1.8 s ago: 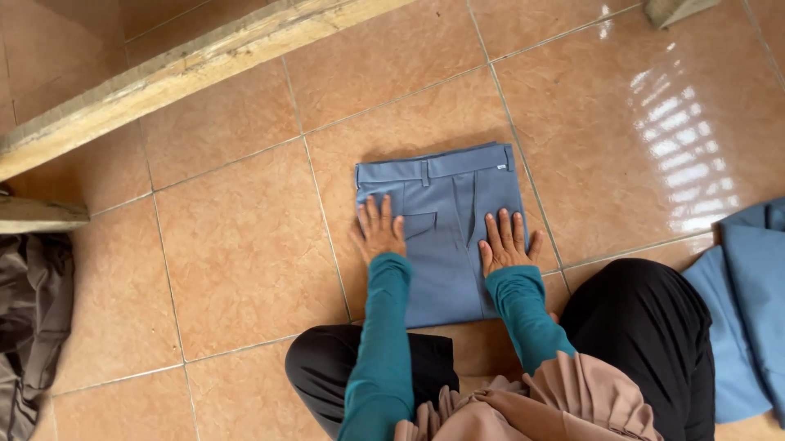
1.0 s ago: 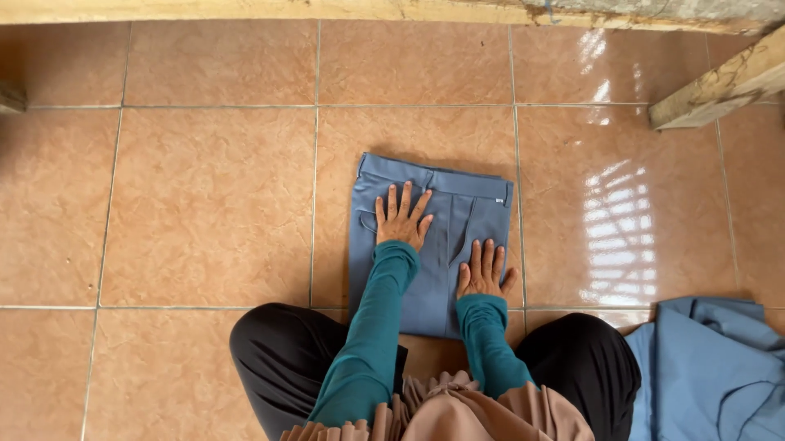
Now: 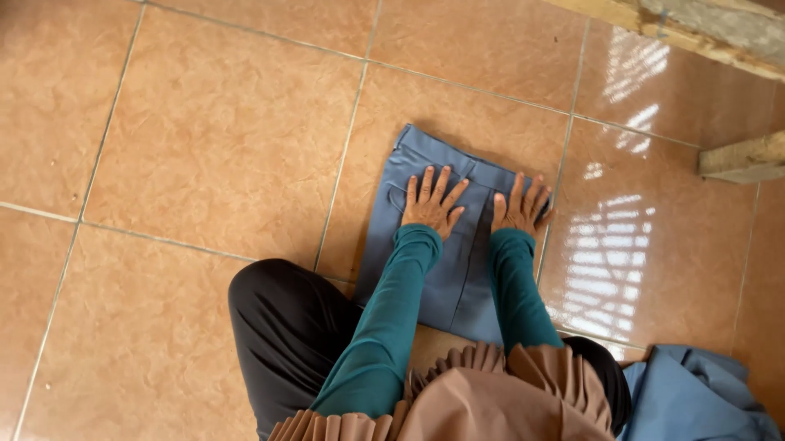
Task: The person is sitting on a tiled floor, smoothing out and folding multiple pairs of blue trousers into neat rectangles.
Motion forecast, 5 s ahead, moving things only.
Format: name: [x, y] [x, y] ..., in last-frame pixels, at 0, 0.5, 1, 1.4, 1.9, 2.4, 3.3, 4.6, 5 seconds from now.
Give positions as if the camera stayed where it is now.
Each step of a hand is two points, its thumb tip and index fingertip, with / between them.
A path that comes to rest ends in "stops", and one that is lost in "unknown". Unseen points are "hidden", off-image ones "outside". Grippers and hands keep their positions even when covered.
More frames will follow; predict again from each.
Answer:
folded blue trousers with flap pocket: [451, 240] [451, 240] [460, 235] [464, 239] [452, 241] [316, 207] [183, 303] [181, 307] [180, 321]
left hand: [463, 210]/[466, 181] [408, 252]/[390, 228] [400, 251]/[370, 233] [403, 260]/[388, 261] [395, 232]/[383, 223] [241, 182]/[220, 178] [115, 337]/[91, 338] [166, 225]/[157, 223] [167, 240]/[161, 234]
right hand: [497, 196]/[520, 175] [472, 220]/[492, 198] [510, 246]/[539, 238] [505, 265]/[533, 265] [492, 262]/[523, 255] [364, 209]/[395, 191] [237, 329]/[261, 289] [232, 234]/[237, 228] [227, 249]/[224, 238]

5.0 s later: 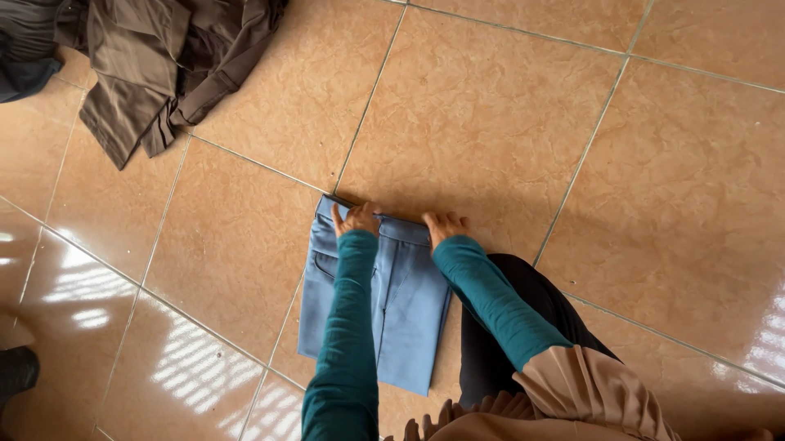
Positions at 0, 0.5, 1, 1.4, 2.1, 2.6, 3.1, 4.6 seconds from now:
left hand: [377, 222]/[374, 215] [389, 227]/[371, 203] [377, 225]/[359, 207] [390, 235]/[370, 219] [391, 236]/[371, 221] [478, 199]/[458, 177] [529, 196]/[507, 174] outside
right hand: [431, 238]/[431, 228] [409, 253]/[403, 220] [406, 255]/[399, 225] [410, 248]/[408, 216] [409, 250]/[409, 217] [496, 214]/[513, 181] [564, 224]/[586, 197] outside

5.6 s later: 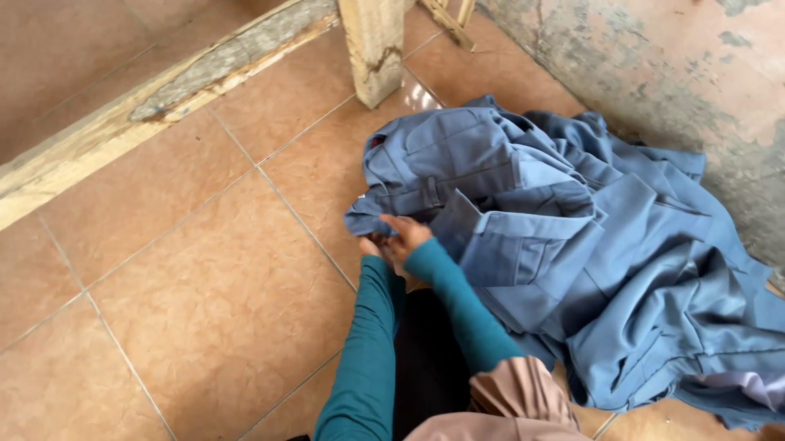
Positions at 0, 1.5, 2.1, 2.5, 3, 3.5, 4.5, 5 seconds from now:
blue trousers with elastic waistband: [503, 239] [453, 204] [442, 197] [448, 193] [372, 249] [369, 250] [175, 375] outside
left hand: [350, 207]/[352, 212] [329, 237]/[327, 239] [334, 231]/[324, 224] [343, 229]/[338, 230] [219, 339]/[238, 331] [273, 318]/[255, 325] [139, 440]/outside outside
right hand: [390, 238]/[381, 216] [426, 144]/[424, 135] [358, 258]/[351, 244] [370, 184]/[376, 178] [253, 310]/[247, 290] [314, 308]/[308, 287] [256, 370]/[235, 363] [231, 395]/[203, 402]

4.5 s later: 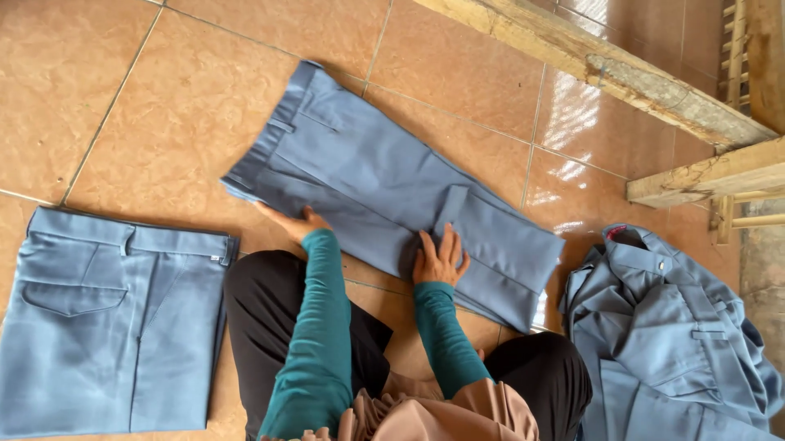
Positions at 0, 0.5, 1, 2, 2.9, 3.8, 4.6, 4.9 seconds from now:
blue trousers with elastic waistband: [386, 196] [290, 179] [271, 164] [251, 172] [255, 174] [255, 183] [265, 170] [277, 169]
left hand: [314, 203]/[259, 206] [280, 190]/[247, 164] [291, 181]/[284, 157] [388, 268]/[394, 245] [379, 265]/[388, 242] [345, 255]/[349, 247] [368, 159]/[371, 156] [372, 166]/[369, 161]
right hand: [420, 252]/[422, 234] [361, 242]/[345, 224] [488, 264]/[491, 238] [484, 270]/[508, 267] [498, 279]/[506, 277] [509, 271]/[520, 266] [498, 269]/[507, 272] [498, 270]/[507, 272]

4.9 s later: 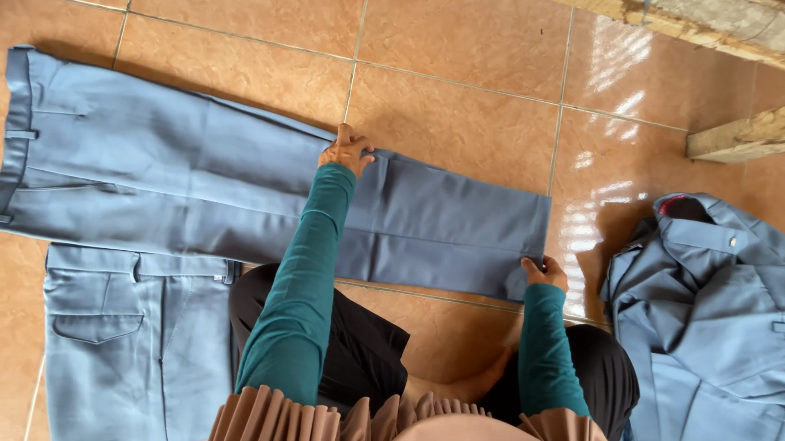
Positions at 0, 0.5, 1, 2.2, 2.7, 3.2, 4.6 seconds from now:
blue trousers with elastic waistband: [258, 186] [262, 182] [266, 182] [334, 204] stops
left hand: [371, 159]/[367, 154] [372, 148]/[368, 142] [377, 157]/[375, 140] [415, 197]/[414, 172] [466, 259]/[471, 233] [464, 277]/[467, 249] [413, 185]/[413, 160]
right hand: [524, 260]/[535, 260] [527, 258]/[533, 258] [521, 257]/[547, 254] [527, 236]/[546, 220] [486, 258]/[505, 237] [466, 266]/[486, 243] [519, 219]/[536, 200]

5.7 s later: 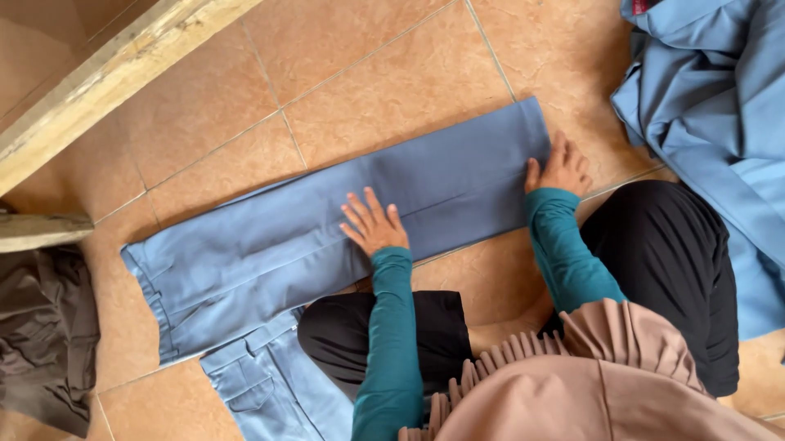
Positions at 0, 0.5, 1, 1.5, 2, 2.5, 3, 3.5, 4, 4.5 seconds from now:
blue trousers with elastic waistband: [331, 229] [342, 223] [417, 193] [426, 199] [418, 191] [400, 191] stops
left hand: [394, 206]/[368, 190] [408, 216]/[380, 203] [463, 195]/[463, 181] [358, 159]/[354, 155] [354, 151]/[343, 138] [401, 159]/[393, 135] [452, 182]/[429, 160] [303, 232]/[278, 240] [440, 166]/[430, 141] [448, 173]/[426, 147]
right hand: [529, 164]/[559, 132] [534, 158]/[552, 144] [530, 127]/[550, 96] [458, 169]/[466, 141] [458, 169]/[465, 140] [458, 168]/[464, 141] [456, 168]/[463, 139] [456, 168]/[461, 141] [458, 170]/[463, 142] [519, 141]/[522, 119]

